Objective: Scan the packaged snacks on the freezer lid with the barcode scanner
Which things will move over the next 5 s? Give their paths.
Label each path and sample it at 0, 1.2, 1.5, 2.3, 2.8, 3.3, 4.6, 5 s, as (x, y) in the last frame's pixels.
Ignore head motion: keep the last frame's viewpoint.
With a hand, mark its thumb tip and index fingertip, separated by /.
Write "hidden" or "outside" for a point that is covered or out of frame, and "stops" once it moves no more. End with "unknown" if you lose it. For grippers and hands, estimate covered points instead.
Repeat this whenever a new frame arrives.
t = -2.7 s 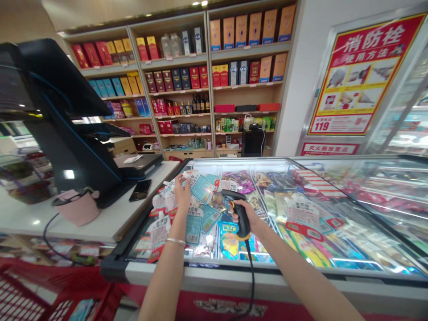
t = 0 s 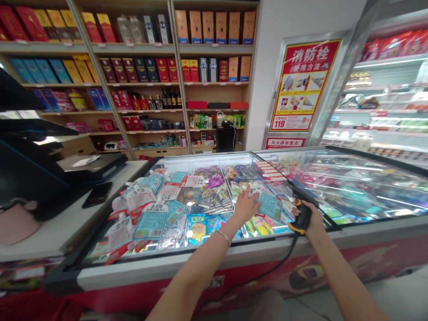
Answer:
black and yellow barcode scanner: (303, 211) (201, 202) (201, 201) (203, 197) (258, 195) (303, 210) (188, 205) (186, 216)
teal and white spouted pouch: (267, 204) (278, 227) stops
red and white spouted pouch: hidden (173, 192) (175, 189) (180, 183) (193, 178) (263, 208) (267, 215) (267, 215)
red and white spouted pouch: hidden (139, 203) (139, 203) (139, 203) (139, 203) (139, 203) (139, 203) (148, 206)
left hand: (259, 203)/(258, 193) (171, 194)/(162, 190) (172, 190)/(169, 187) (176, 184)/(176, 183) (187, 178)/(187, 177) (256, 206)/(255, 194) (144, 191)/(129, 192) (152, 195)/(137, 194)
right hand: (301, 202)/(299, 202) (197, 193)/(195, 196) (197, 192)/(195, 193) (200, 188)/(198, 190) (257, 185)/(254, 184) (299, 202)/(297, 201) (183, 195)/(182, 200) (179, 205)/(177, 214)

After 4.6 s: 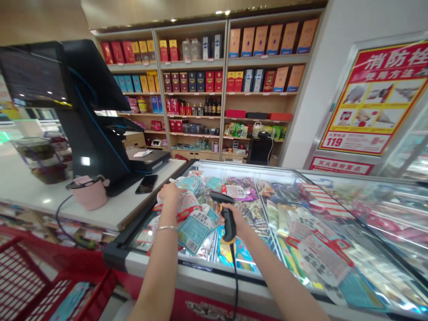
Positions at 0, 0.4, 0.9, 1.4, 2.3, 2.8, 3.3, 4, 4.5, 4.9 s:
black and yellow barcode scanner: (228, 217) (226, 230) (228, 232) (228, 230) (230, 228) (253, 222) (402, 267) (396, 265) (325, 213) (232, 214)
red and white spouted pouch: (187, 203) (189, 207) (190, 202) (192, 195) (190, 197) (209, 188) (309, 229) (313, 238) (299, 238) (299, 238)
left hand: (185, 189)/(172, 187) (190, 195)/(177, 190) (189, 187)/(184, 186) (190, 179)/(188, 179) (189, 181)/(187, 181) (201, 170)/(199, 173) (285, 212)/(280, 206) (288, 220)/(290, 212) (189, 187)/(182, 184) (185, 197)/(176, 195)
right hand: (224, 205)/(222, 210) (219, 215)/(216, 224) (217, 220)/(217, 225) (218, 218)/(218, 223) (217, 221)/(221, 222) (245, 209)/(243, 211) (396, 251)/(389, 248) (390, 248)/(386, 248) (319, 199)/(310, 197) (226, 202)/(222, 209)

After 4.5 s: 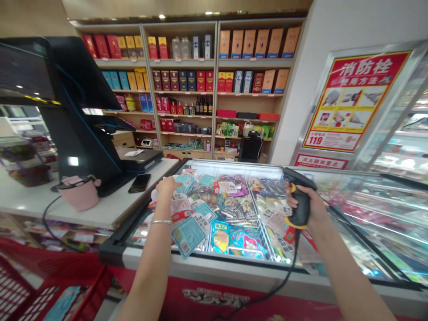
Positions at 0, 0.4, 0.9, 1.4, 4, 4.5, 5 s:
black and yellow barcode scanner: (301, 200) (224, 206) (215, 222) (217, 221) (351, 254) (279, 228) (221, 206)
red and white spouted pouch: (181, 208) (179, 208) (180, 205) (182, 190) (292, 223) (278, 221) (278, 221)
left hand: (183, 184)/(176, 181) (180, 194)/(170, 192) (182, 191)/(177, 190) (180, 178)/(177, 176) (278, 212)/(278, 209) (182, 178)/(177, 174) (176, 187)/(160, 188)
right hand: (296, 188)/(290, 187) (219, 195)/(215, 202) (208, 211)/(203, 211) (210, 210)/(207, 212) (337, 237)/(336, 238) unknown

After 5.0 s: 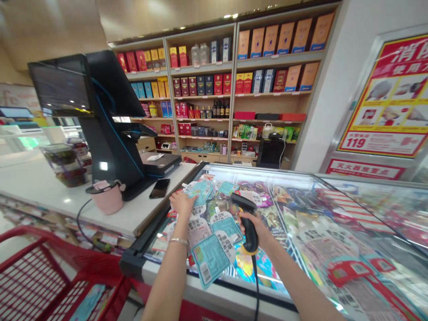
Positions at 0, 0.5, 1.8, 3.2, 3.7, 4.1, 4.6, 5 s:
black and yellow barcode scanner: (248, 224) (246, 231) (249, 227) (399, 273) outside outside (408, 269) (264, 216)
teal and white spouted pouch: (200, 192) (204, 195) (205, 196) (247, 201) (334, 242) (337, 242) (327, 241) (327, 241)
left hand: (195, 195)/(179, 195) (204, 195)/(195, 185) (205, 190)/(200, 180) (235, 182)/(234, 188) (315, 227)/(313, 221) (321, 236)/(320, 230) (236, 188)/(237, 185) (193, 192)/(183, 187)
right hand: (240, 212)/(240, 215) (236, 220)/(238, 224) (240, 215)/(239, 219) (383, 251)/(374, 250) outside outside (392, 248)/(383, 245) (256, 206)/(255, 209)

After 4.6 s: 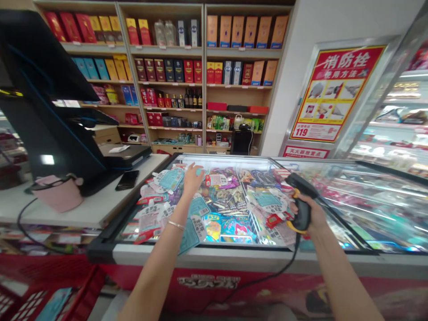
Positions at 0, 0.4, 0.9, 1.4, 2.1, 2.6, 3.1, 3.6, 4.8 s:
black and yellow barcode scanner: (302, 206) (224, 190) (214, 200) (212, 201) (211, 201) (211, 203) (208, 204) (208, 205) (320, 222)
teal and white spouted pouch: (171, 179) (171, 179) (171, 179) (171, 179) (178, 183) (172, 183) (170, 182) (171, 182) (273, 200)
left hand: (202, 172)/(204, 169) (163, 180)/(153, 177) (167, 184)/(150, 184) (167, 184)/(151, 184) (170, 182)/(167, 181) (162, 175)/(162, 176) (158, 173)/(158, 173) (158, 173)/(158, 172) (268, 202)/(261, 194)
right hand: (296, 195)/(293, 195) (218, 183)/(217, 186) (207, 192)/(206, 195) (205, 195)/(205, 197) (205, 194)/(205, 198) (201, 197)/(202, 197) (198, 202)/(199, 201) (198, 202)/(198, 200) (316, 211)/(314, 209)

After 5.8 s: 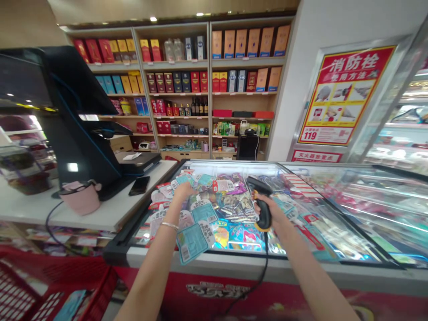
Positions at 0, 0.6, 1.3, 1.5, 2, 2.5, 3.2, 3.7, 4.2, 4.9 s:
black and yellow barcode scanner: (281, 217) (230, 205) (221, 205) (221, 205) (224, 203) (282, 211) (330, 225) (327, 225) (310, 207) (227, 210)
teal and white spouted pouch: (203, 211) (203, 211) (186, 189) (186, 190) (188, 189) (225, 185) (278, 202) (279, 203) (273, 202) (273, 202)
left hand: (198, 192)/(192, 190) (198, 204)/(197, 199) (178, 177)/(175, 174) (178, 177)/(174, 174) (179, 178)/(175, 176) (216, 174)/(210, 173) (264, 197)/(262, 196) (269, 202)/(267, 199) (222, 181)/(223, 176) (179, 187)/(170, 185)

